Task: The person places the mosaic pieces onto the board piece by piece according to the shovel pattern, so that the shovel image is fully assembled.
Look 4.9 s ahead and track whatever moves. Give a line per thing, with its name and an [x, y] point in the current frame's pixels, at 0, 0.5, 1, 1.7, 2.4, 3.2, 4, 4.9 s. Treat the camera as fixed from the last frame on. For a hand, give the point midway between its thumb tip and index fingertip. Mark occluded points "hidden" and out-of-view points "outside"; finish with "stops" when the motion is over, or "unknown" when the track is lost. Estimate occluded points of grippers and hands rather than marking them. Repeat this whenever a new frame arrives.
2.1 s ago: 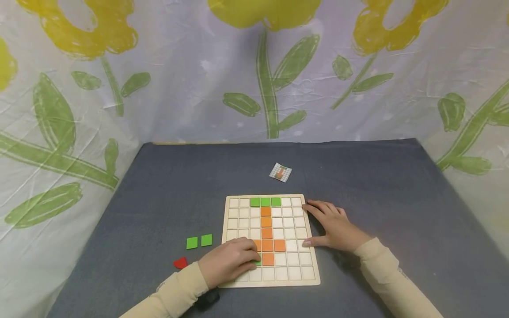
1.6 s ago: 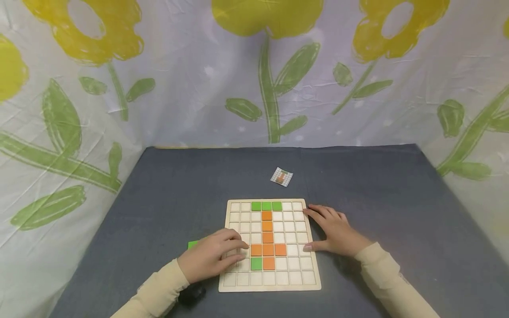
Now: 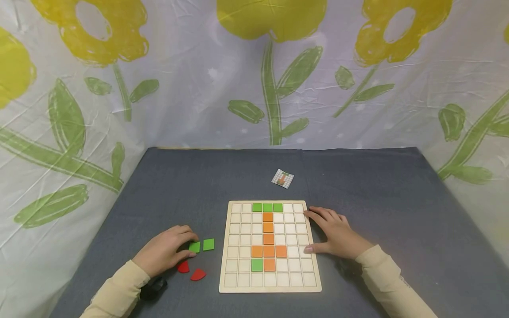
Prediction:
green square tile: [195, 246] [202, 243] [226, 234] [270, 250] [284, 265] stops
left hand: [193, 249] [201, 244] [224, 235] [266, 252] [276, 267] [276, 267] [219, 236] [212, 240]

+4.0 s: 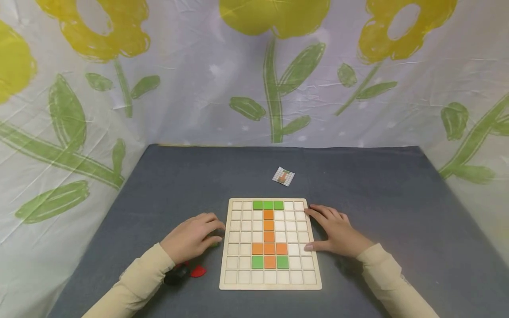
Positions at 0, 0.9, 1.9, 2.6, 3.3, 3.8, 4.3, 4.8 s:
green square tile: hidden [215, 238] [252, 254] [267, 277] stops
left hand: [220, 234] [213, 237] [244, 258] [260, 279] [264, 279] [262, 273] [215, 248] [181, 262]

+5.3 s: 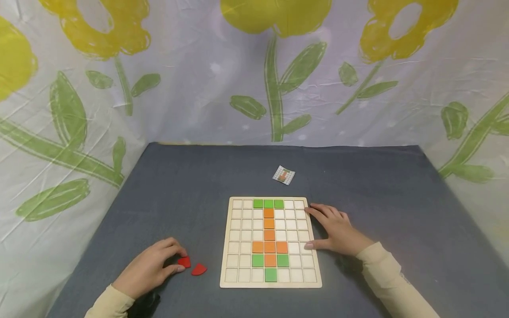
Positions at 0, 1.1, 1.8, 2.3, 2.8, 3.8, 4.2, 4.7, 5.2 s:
red quarter-circle tile: [185, 262] [237, 265] [253, 276] [256, 275] [259, 275] [258, 273] [258, 273] [258, 273] hidden
red quarter-circle tile: [199, 270] [199, 270] [199, 270] [199, 270] [199, 270] [198, 268] [203, 265] [233, 263] [266, 268]
left hand: [183, 262] [234, 265] [250, 275] [252, 272] [254, 272] [199, 273] [203, 268] [230, 265] [261, 271]

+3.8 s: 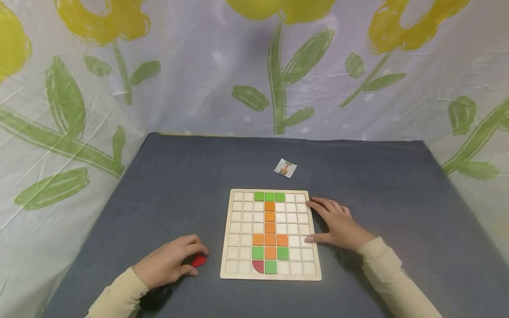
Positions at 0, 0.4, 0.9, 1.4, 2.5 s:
red quarter-circle tile: [199, 261] [203, 258] [233, 256] [266, 262] [284, 268]
left hand: [200, 265] [203, 260] [231, 258] [261, 264] [279, 273]

